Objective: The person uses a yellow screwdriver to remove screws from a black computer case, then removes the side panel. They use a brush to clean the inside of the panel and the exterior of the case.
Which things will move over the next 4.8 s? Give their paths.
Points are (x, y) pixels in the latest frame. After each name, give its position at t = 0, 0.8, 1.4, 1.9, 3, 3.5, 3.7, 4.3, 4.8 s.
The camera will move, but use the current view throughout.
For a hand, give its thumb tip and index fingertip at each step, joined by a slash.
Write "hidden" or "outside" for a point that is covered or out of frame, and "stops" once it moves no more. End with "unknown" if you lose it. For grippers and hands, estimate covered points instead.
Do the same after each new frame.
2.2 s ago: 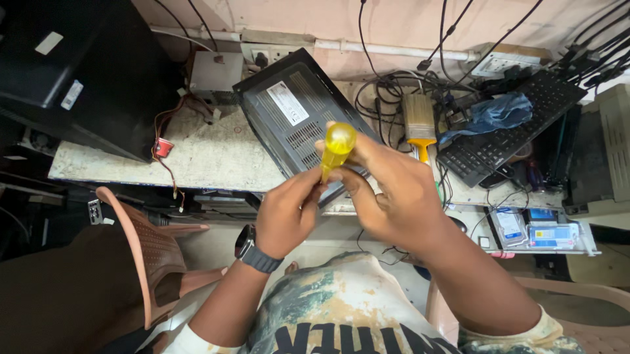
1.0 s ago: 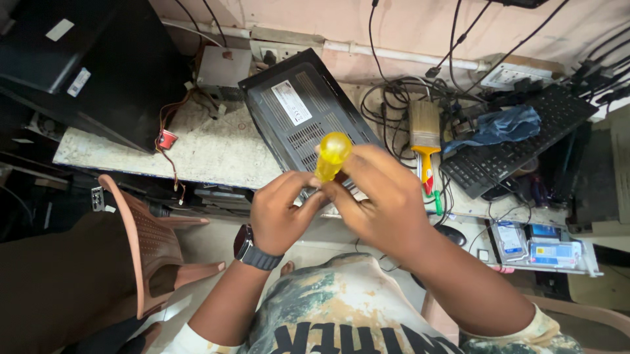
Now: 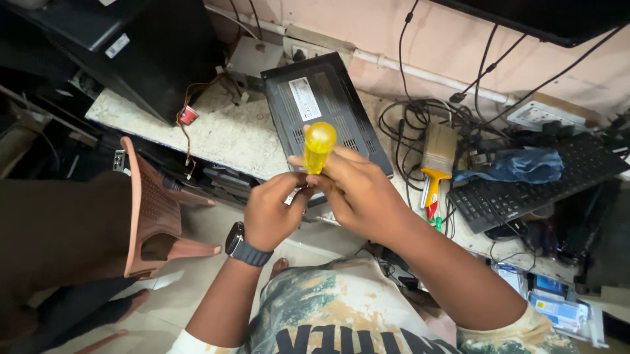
yellow screwdriver: (317, 152) (336, 165) (338, 164) (341, 179) (392, 199) (405, 203) (429, 214) (472, 270) (462, 299)
left hand: (309, 189)/(310, 180) (315, 193)/(314, 178) (307, 201)/(306, 186) (307, 198)/(306, 190) (309, 197)/(307, 191) (296, 192)/(291, 187) (248, 170)/(246, 168) (208, 140)/(209, 137) (203, 133)/(202, 129)
right hand: (321, 183)/(298, 159) (313, 189)/(320, 169) (321, 181)/(315, 149) (315, 187)/(312, 157) (350, 199)/(354, 172) (362, 203)/(365, 177) (384, 211)/(390, 187) (474, 269)/(479, 273) (450, 288)/(458, 291)

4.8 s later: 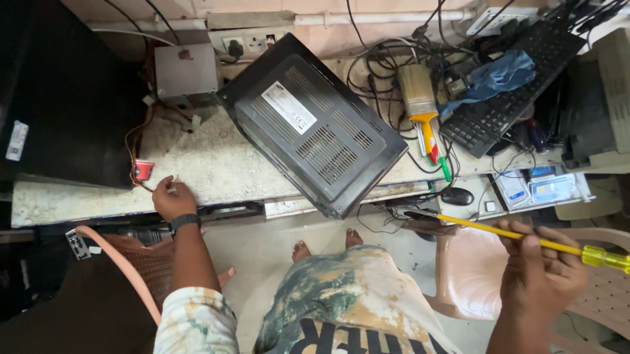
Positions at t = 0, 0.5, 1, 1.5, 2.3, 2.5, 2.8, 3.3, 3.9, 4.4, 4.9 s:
yellow screwdriver: (546, 244) (550, 232) (489, 168) (408, 185) (358, 209) (387, 202) (424, 169) (450, 131) (484, 124) (258, 88) (280, 96)
black vented case with white label: (312, 126) (312, 126) (312, 126) (312, 126) (313, 127) (316, 126) (325, 124) (335, 120) (334, 114) stops
left hand: (176, 182)/(172, 177) (276, 200)/(271, 191) (327, 209)/(302, 180) (248, 156)/(226, 147) (224, 85)/(221, 82) (229, 106)/(221, 104) (252, 145)/(234, 145) (266, 179)/(252, 170) (338, 239)/(329, 207) (274, 182)/(270, 171) (275, 174)/(277, 161)
right hand: (531, 238)/(538, 237) (499, 223)/(505, 215) (481, 188)/(471, 180) (389, 206)/(404, 200) (340, 224)/(364, 208) (368, 207)/(393, 201) (405, 177)/(420, 182) (433, 144)/(436, 153) (437, 166)/(416, 145) (251, 152)/(225, 115) (261, 148)/(247, 128)

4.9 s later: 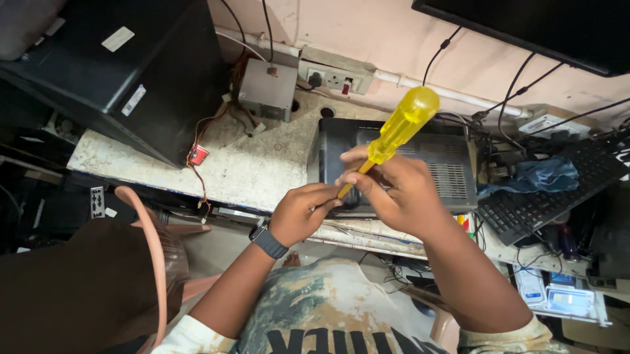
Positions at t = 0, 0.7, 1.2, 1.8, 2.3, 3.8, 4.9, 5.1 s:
yellow screwdriver: (386, 144) (384, 150) (391, 156) (390, 148) (388, 149) (380, 135) (376, 142) (371, 147)
left hand: (335, 203)/(342, 192) (335, 205)/(341, 197) (336, 207)/(344, 196) (341, 198)/(353, 185) (338, 198)/(351, 184) (341, 194)/(347, 188) (340, 198)/(339, 201) (343, 202)/(343, 202)
right hand: (352, 178)/(347, 158) (351, 181)/(346, 162) (349, 185)/(361, 168) (351, 178)/(361, 172) (351, 180)/(359, 172) (375, 166)/(353, 176) (378, 169)/(367, 185) (376, 166)/(364, 186)

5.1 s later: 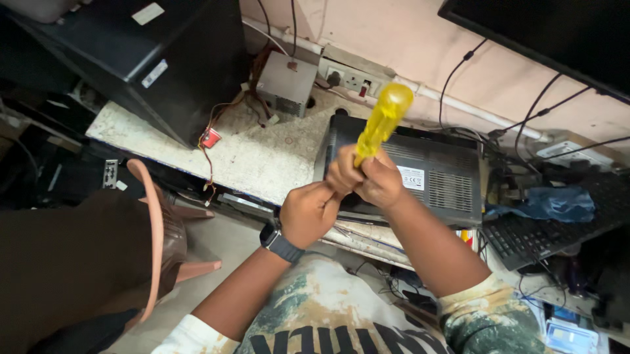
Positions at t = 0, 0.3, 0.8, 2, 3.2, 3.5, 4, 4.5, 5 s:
yellow screwdriver: (372, 138) (378, 135) (381, 146) (369, 148) (354, 171) (355, 176) (348, 166) (353, 169) (325, 180)
left hand: (339, 193)/(339, 193) (344, 191)/(344, 182) (340, 191)/(346, 181) (346, 185)/(351, 177) (344, 190)/(350, 184) (342, 190)/(347, 183) (339, 187)/(346, 183) stops
right hand: (375, 156)/(361, 178) (352, 173)/(360, 161) (345, 174)/(354, 166) (384, 148)/(429, 131) (394, 164)/(435, 160) (376, 175)/(408, 150) (372, 165)/(414, 159) (393, 171)/(416, 161) (382, 147)/(396, 144)

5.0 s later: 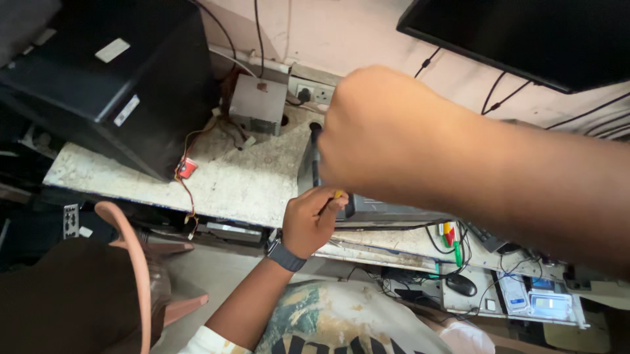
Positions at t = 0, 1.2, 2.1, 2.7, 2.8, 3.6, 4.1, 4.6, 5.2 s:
yellow screwdriver: (340, 196) (361, 188) (353, 197) (396, 165) (381, 149) (368, 174) (352, 157) (350, 146) (331, 149)
left hand: (343, 195)/(344, 191) (340, 206)/(348, 194) (338, 207)/(341, 200) (338, 203)/(342, 191) (342, 201)/(345, 189) (322, 213)/(326, 205) (336, 204)/(331, 198) (332, 196)/(335, 178) (332, 193)/(325, 187)
right hand: (388, 157)/(401, 153) (427, 171)/(400, 161) (393, 168)/(406, 169) (354, 179)/(363, 92) (387, 138)/(384, 101) (404, 184)/(344, 189) (340, 196)/(350, 180) (343, 178)/(344, 168) (340, 181)/(325, 174)

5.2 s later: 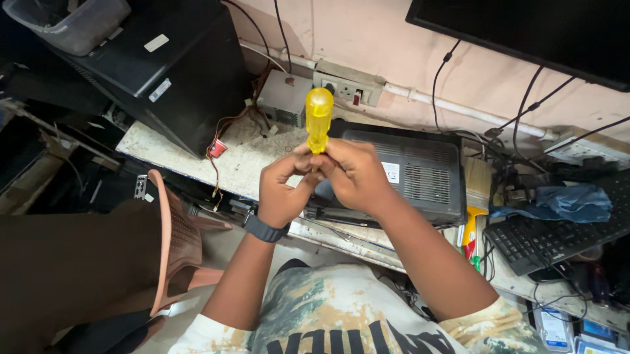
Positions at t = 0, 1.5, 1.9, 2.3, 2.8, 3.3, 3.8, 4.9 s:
yellow screwdriver: (318, 130) (328, 134) (321, 133) (317, 134) (329, 129) (316, 128) (309, 137) (356, 145)
left hand: (321, 174)/(315, 168) (318, 183)/(313, 170) (315, 186)/(318, 168) (315, 183)/(306, 179) (316, 187)/(316, 169) (318, 186)/(314, 173) (316, 188)/(312, 177) (314, 200)/(310, 192)
right hand: (316, 156)/(303, 147) (312, 166)/(320, 153) (321, 167)/(312, 147) (308, 178)/(315, 155) (325, 168)/(322, 145) (312, 172)/(320, 157) (315, 181)/(316, 160) (333, 177)/(329, 149)

